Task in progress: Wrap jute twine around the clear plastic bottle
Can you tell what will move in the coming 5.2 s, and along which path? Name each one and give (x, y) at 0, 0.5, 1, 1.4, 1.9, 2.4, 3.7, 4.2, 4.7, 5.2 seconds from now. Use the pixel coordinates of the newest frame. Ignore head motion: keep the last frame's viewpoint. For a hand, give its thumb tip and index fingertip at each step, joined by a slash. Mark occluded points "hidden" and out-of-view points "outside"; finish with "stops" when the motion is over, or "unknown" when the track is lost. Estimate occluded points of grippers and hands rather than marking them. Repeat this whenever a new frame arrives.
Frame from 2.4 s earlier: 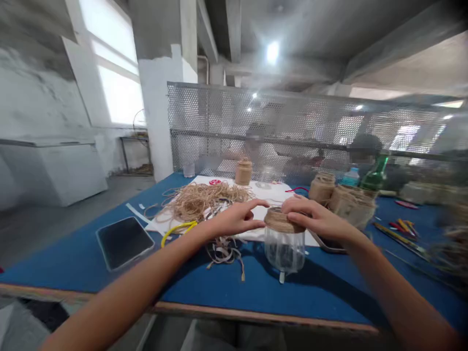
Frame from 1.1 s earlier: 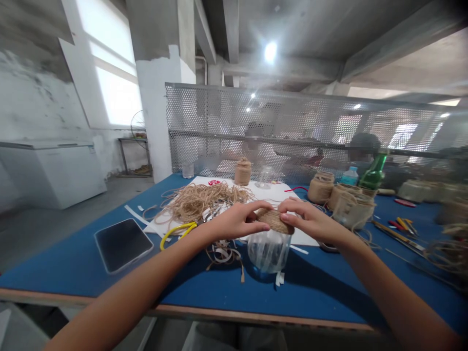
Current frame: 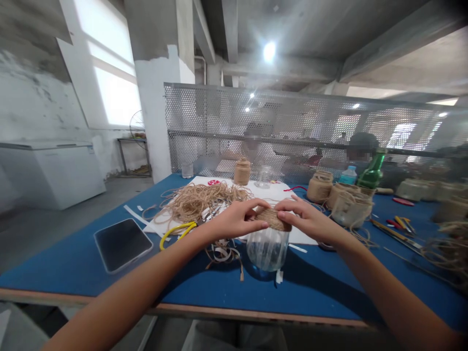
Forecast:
clear plastic jar with twine-wrapped neck: (269, 241) (272, 241) (275, 243) (277, 243) (279, 243) (283, 243) (275, 240) (271, 240) (275, 239) (275, 241)
right hand: (278, 214)/(275, 221) (284, 216)/(280, 222) (280, 218)/(283, 225) (285, 217)/(285, 224) (276, 217)/(279, 226) (288, 219)/(287, 226) (283, 211)/(293, 226) (283, 217)/(285, 226) (281, 214)/(278, 221) (284, 215)/(283, 222)

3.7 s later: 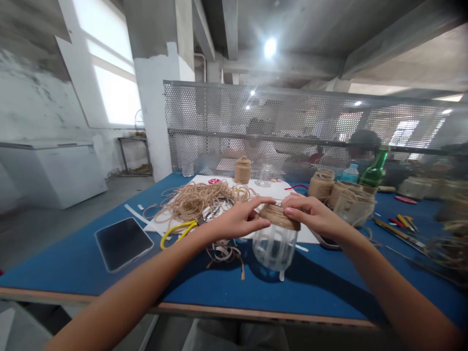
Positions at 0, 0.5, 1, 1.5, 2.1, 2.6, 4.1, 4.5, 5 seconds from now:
left hand: (270, 225)/(276, 205) (266, 226)/(272, 210) (272, 228)/(276, 202) (263, 224)/(269, 206) (277, 234)/(276, 212) (266, 226)/(271, 208) (263, 223)/(269, 205) (279, 236)/(278, 212) (266, 226)/(271, 205)
right hand: (284, 210)/(294, 225) (284, 216)/(286, 225) (282, 213)/(279, 221) (285, 214)/(284, 221) (279, 218)/(288, 228) (282, 216)/(293, 227) (283, 216)/(290, 228) (278, 221)/(282, 229) (283, 216)/(292, 228)

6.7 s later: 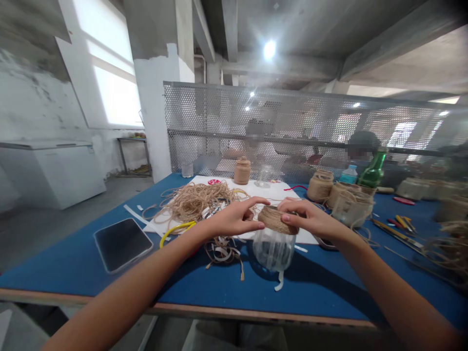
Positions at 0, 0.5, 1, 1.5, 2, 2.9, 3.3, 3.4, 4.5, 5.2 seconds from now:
left hand: (264, 227)/(270, 206) (262, 224)/(266, 207) (270, 224)/(274, 209) (260, 221)/(265, 206) (258, 218)/(264, 203) (263, 222)/(266, 207) (265, 223)/(266, 208) (265, 223)/(266, 209) (273, 227)/(272, 212) (273, 227)/(275, 210)
right hand: (281, 218)/(288, 229) (281, 218)/(277, 225) (280, 216)/(275, 221) (284, 215)/(278, 220) (284, 213)/(278, 217) (278, 223)/(270, 206) (278, 221)/(272, 209) (278, 222)/(272, 210) (277, 226)/(276, 216) (280, 208)/(282, 221)

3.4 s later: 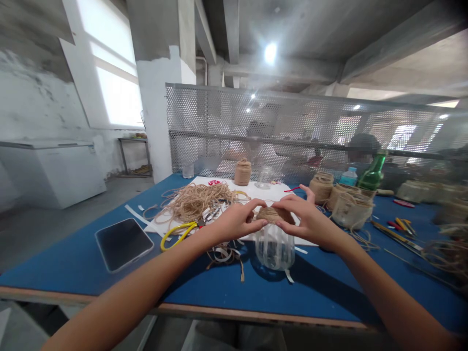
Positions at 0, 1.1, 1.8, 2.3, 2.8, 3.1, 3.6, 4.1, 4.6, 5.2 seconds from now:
right hand: (278, 223)/(273, 211) (277, 227)/(276, 217) (280, 209)/(282, 222) (281, 205)/(279, 215) (280, 209)/(274, 214) (280, 208)/(276, 214) (284, 214)/(282, 221) (282, 218)/(289, 230) (286, 220)/(292, 232) (286, 220)/(290, 231)

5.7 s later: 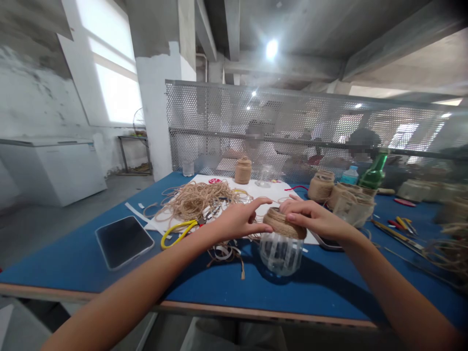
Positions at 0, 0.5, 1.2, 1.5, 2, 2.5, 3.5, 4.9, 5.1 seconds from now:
clear plastic jar with twine-wrapped neck: (282, 242) (271, 244) (275, 243) (277, 243) (278, 243) (281, 239) stops
loose bundle of jute twine: (203, 201) (203, 201) (203, 201) (203, 201) (203, 201) (205, 202) (213, 203) stops
left hand: (272, 231)/(270, 203) (268, 231)/(272, 210) (276, 233)/(269, 217) (268, 237)/(272, 205) (245, 247)/(257, 227) (245, 208)/(242, 197) (217, 172)/(216, 173) (234, 212)/(249, 210) (228, 192)/(237, 189)
right hand: (286, 217)/(296, 230) (286, 219)/(282, 224) (275, 228)/(280, 222) (277, 229)/(289, 226) (279, 229)/(294, 226) (281, 228)/(297, 223) (281, 224)/(296, 221) stops

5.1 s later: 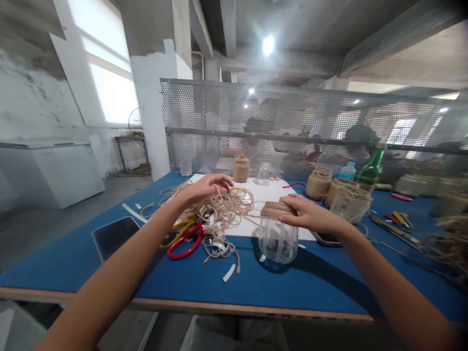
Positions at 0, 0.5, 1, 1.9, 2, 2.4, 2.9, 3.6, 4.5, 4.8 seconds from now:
clear plastic jar with twine-wrapped neck: (279, 234) (279, 233) (279, 233) (279, 233) (278, 232) (278, 233) (277, 235) (272, 233) (267, 238) (270, 238)
left hand: (224, 191)/(234, 187) (211, 184)/(220, 186) (215, 181)/(218, 189) (262, 217)/(259, 214) (261, 218)/(258, 217) (263, 217)/(264, 204) (264, 222)/(269, 200) (271, 226)/(268, 206) (270, 228)/(265, 210) (267, 226)/(270, 206)
right hand: (278, 218)/(291, 217) (278, 217)/(293, 216) (278, 217)/(290, 217) (277, 217)/(289, 217) (277, 217)/(290, 217) (276, 218)/(289, 217) (280, 223)/(278, 216) (275, 209)/(271, 213) (274, 209)/(273, 217) (276, 209)/(274, 217)

